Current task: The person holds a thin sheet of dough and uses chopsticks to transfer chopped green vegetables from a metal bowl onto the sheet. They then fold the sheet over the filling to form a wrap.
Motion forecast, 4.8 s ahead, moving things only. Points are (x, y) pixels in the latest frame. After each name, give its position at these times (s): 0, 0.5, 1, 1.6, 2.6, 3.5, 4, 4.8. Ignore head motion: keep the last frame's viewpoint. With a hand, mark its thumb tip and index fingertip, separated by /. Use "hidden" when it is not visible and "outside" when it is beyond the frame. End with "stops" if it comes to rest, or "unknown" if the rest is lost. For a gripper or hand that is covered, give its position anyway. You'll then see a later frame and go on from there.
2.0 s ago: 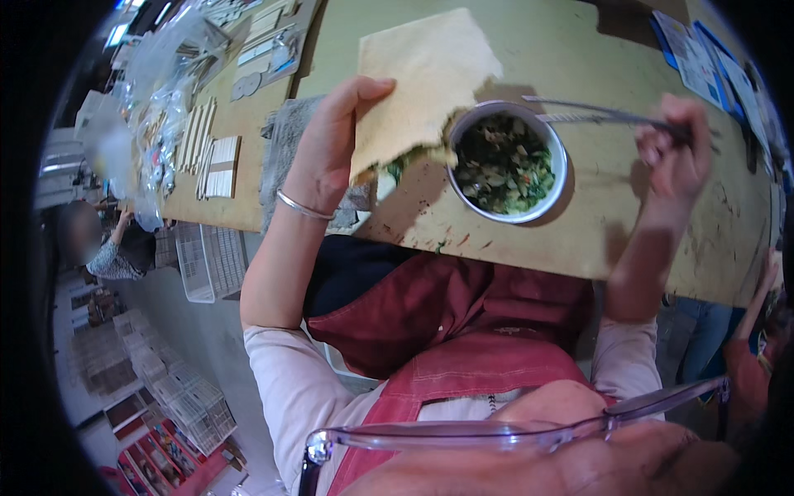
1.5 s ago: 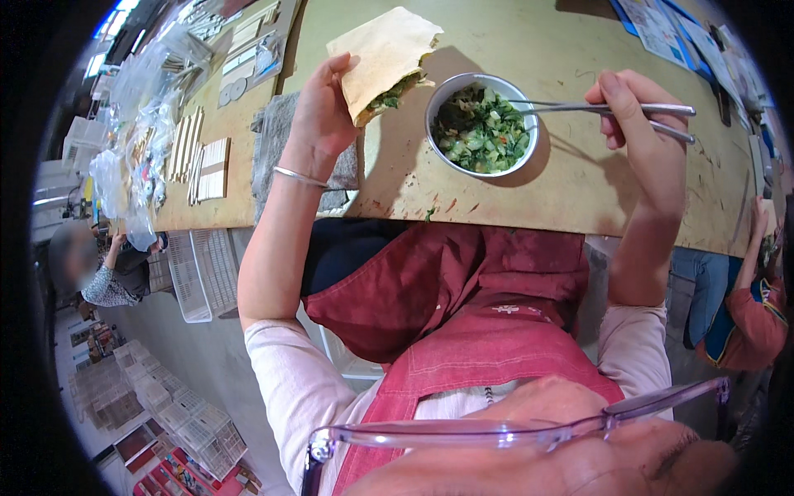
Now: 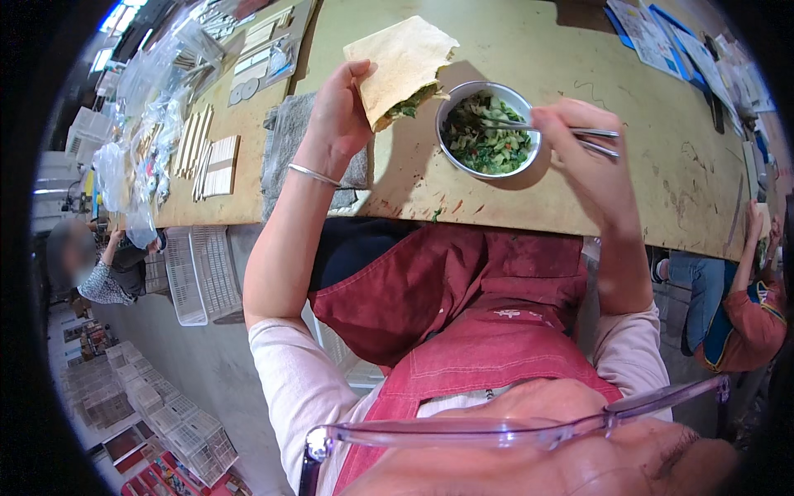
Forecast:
thin folded flatbread sheet: (398, 68) (400, 71) (397, 70) (399, 70) (416, 77) (527, 170) (526, 198) (518, 210)
pair of metal chopsticks: (552, 130) (581, 132) (592, 144) (600, 151) (615, 295) (656, 209) (666, 274) (648, 270)
left hand: (368, 62)/(393, 61) (369, 64)/(393, 65) (366, 63)/(391, 64) (368, 66)/(394, 65) (382, 65)/(409, 68) (488, 151)/(522, 134) (464, 276)/(525, 168) (444, 184)/(508, 150)
right hand: (545, 115)/(545, 125) (577, 110)/(574, 126) (601, 122)/(592, 134) (625, 133)/(609, 143) (687, 169)/(662, 210) (735, 208)/(704, 208) (749, 258)/(720, 256) (744, 261)/(713, 253)

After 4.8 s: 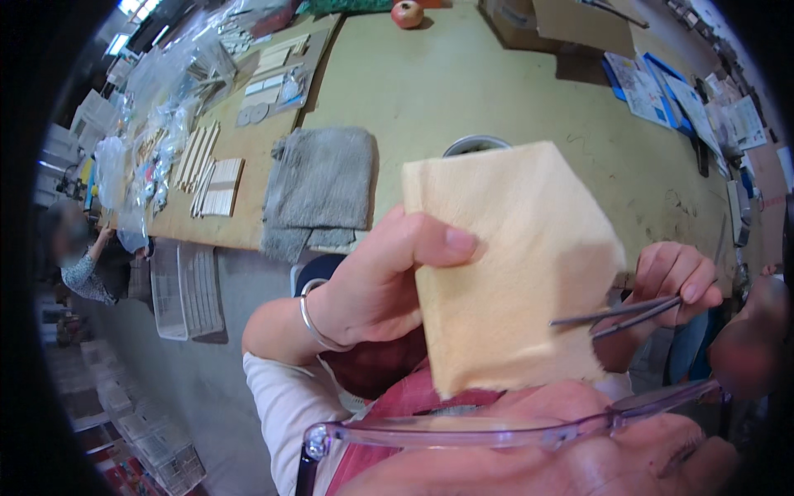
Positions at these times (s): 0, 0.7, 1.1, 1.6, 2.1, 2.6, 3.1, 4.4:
thin folded flatbread sheet: (515, 267) (503, 274) (489, 213) (430, 143) (425, 145) (418, 139) (413, 132) (420, 135)
pair of metal chopsticks: (627, 315) (634, 358) (608, 270) (582, 205) (569, 196) (562, 206) (552, 208) (550, 201)
left hand: (456, 243)/(508, 211) (441, 264)/(510, 209) (432, 177)/(477, 171) (401, 123)/(422, 134) (393, 123)/(418, 132) (385, 120)/(409, 126) (375, 116)/(395, 122) (381, 117)/(404, 122)
right hand: (717, 301)/(687, 296) (717, 365)/(693, 347) (703, 321)/(686, 299) (604, 189)/(587, 198) (612, 190)/(585, 193) (583, 193)/(564, 199) (565, 203)/(554, 202) (560, 190)/(546, 189)

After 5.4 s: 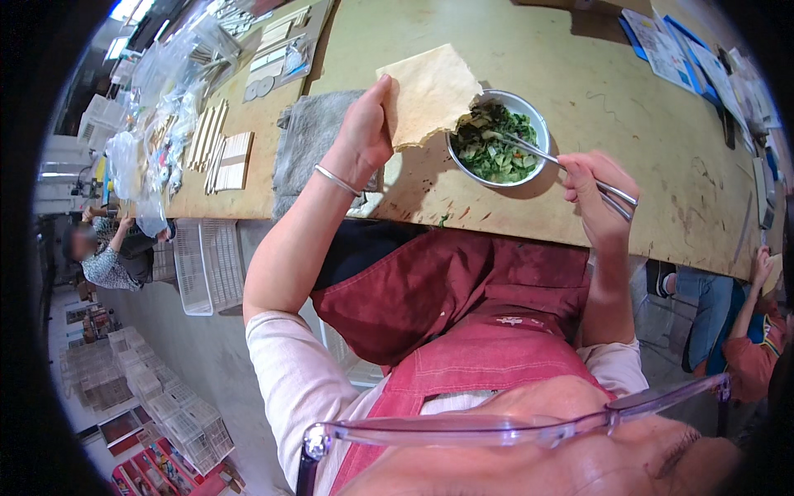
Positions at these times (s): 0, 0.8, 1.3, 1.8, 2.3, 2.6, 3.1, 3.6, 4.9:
thin folded flatbread sheet: (429, 94) (429, 91) (427, 90) (426, 91) (439, 90) (457, 99) (451, 93) (424, 83) hidden
pair of metal chopsticks: (562, 165) (565, 147) (549, 159) (546, 170) (557, 160) (513, 143) (539, 164) (583, 164) (580, 157)
portion of chopped green vegetables: (496, 144) (496, 144) (496, 144) (494, 125) (494, 101) (449, 103) (445, 98) (431, 86) hidden
left hand: (388, 78)/(414, 83) (388, 78)/(414, 82) (385, 78)/(412, 80) (387, 80)/(413, 79) (401, 77)/(425, 80) (413, 78)/(444, 84) (405, 71)/(440, 73) (376, 70)/(404, 69) unknown
right hand: (573, 166)/(566, 163) (605, 153)/(579, 151) (550, 158)/(539, 155) (564, 176)/(555, 170) (596, 184)/(578, 167) (527, 149)/(520, 143) (576, 178)/(555, 170) (574, 137)/(576, 153) (576, 137)/(573, 148)

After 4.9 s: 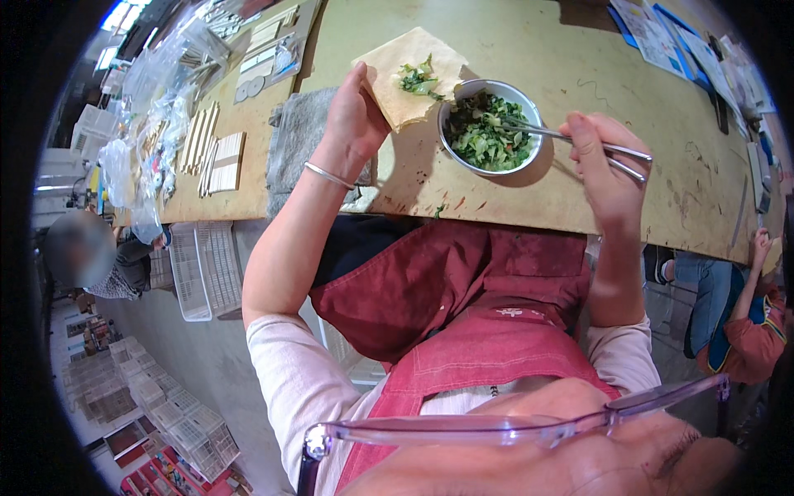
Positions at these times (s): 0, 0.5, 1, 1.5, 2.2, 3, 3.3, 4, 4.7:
thin folded flatbread sheet: hidden hidden (413, 76) (415, 77) (419, 78) (463, 96) (426, 79) (409, 73) (411, 73)
pair of metal chopsticks: (574, 141) (570, 167) (563, 158) (561, 141) (583, 150) (549, 112) (588, 142) (541, 166) (564, 158)
portion of chopped green vegetables: hidden hidden (419, 78) (421, 80) (426, 82) (466, 96) (427, 76) (409, 68) (411, 69)
right hand: (569, 122)/(567, 133) (561, 160)/(562, 162) (562, 156)/(560, 158) (578, 128)/(558, 137) (619, 148)/(596, 147) (584, 110)/(561, 109) (624, 138)/(605, 143) (546, 162)/(541, 164) (578, 153)/(567, 148)

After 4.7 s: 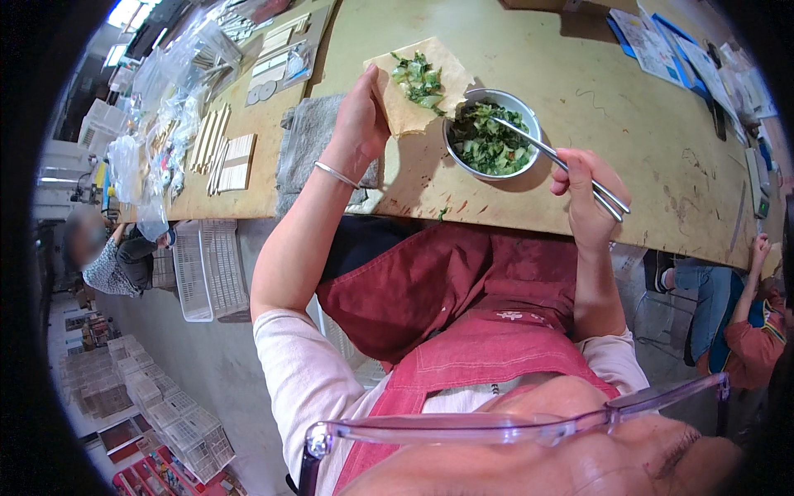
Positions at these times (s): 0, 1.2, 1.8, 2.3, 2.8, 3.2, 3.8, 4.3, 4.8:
thin folded flatbread sheet: (418, 83) (443, 93) (451, 102) (437, 89) (415, 81) (419, 83) stops
pair of metal chopsticks: (561, 162) (559, 144) (535, 131) (568, 134) (577, 152) (558, 140) (564, 162) (549, 171) (536, 162)
portion of chopped green vegetables: (418, 79) (444, 86) (451, 98) (438, 84) (415, 77) (419, 79) stops
left hand: (375, 68)/(400, 69) (399, 72)/(427, 74) (411, 75)/(438, 81) (394, 69)/(426, 70) (369, 69)/(395, 66) (374, 70)/(400, 68) stops
right hand: (573, 158)/(563, 153) (573, 139)/(562, 135) (549, 124)/(535, 120) (610, 135)/(585, 129) (590, 138)/(578, 141) (567, 132)/(556, 132) (583, 152)/(567, 153) (550, 169)/(544, 162) (539, 156)/(528, 154)

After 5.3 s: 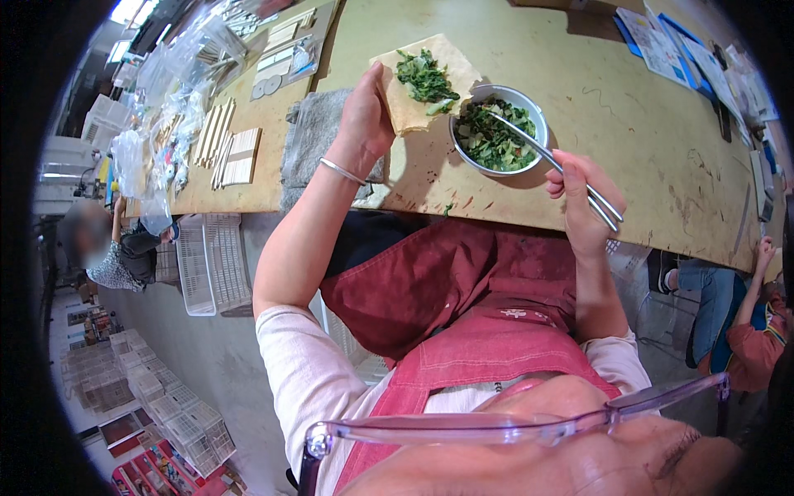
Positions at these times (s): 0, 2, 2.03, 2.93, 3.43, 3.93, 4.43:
thin folded flatbread sheet: (424, 82) (474, 100) (476, 100) (502, 102) (493, 100) (489, 103) (477, 104)
pair of metal chopsticks: (557, 165) (556, 187) stops
portion of chopped green vegetables: (426, 79) (472, 97) (474, 97) (504, 99) (497, 102) (494, 109) (512, 112)
left hand: (378, 65)/(406, 64) (433, 65)/(465, 74) (436, 65)/(469, 74) (463, 69)/(490, 84) (467, 72)/(489, 91) (475, 73)/(487, 96) (483, 75)/(493, 97)
right hand: (567, 164)/(558, 154) (563, 164)/(568, 140) (569, 155)/(570, 134) (537, 86)/(531, 101) (517, 86)/(534, 103) (499, 91)/(515, 102) (491, 97)/(488, 110)

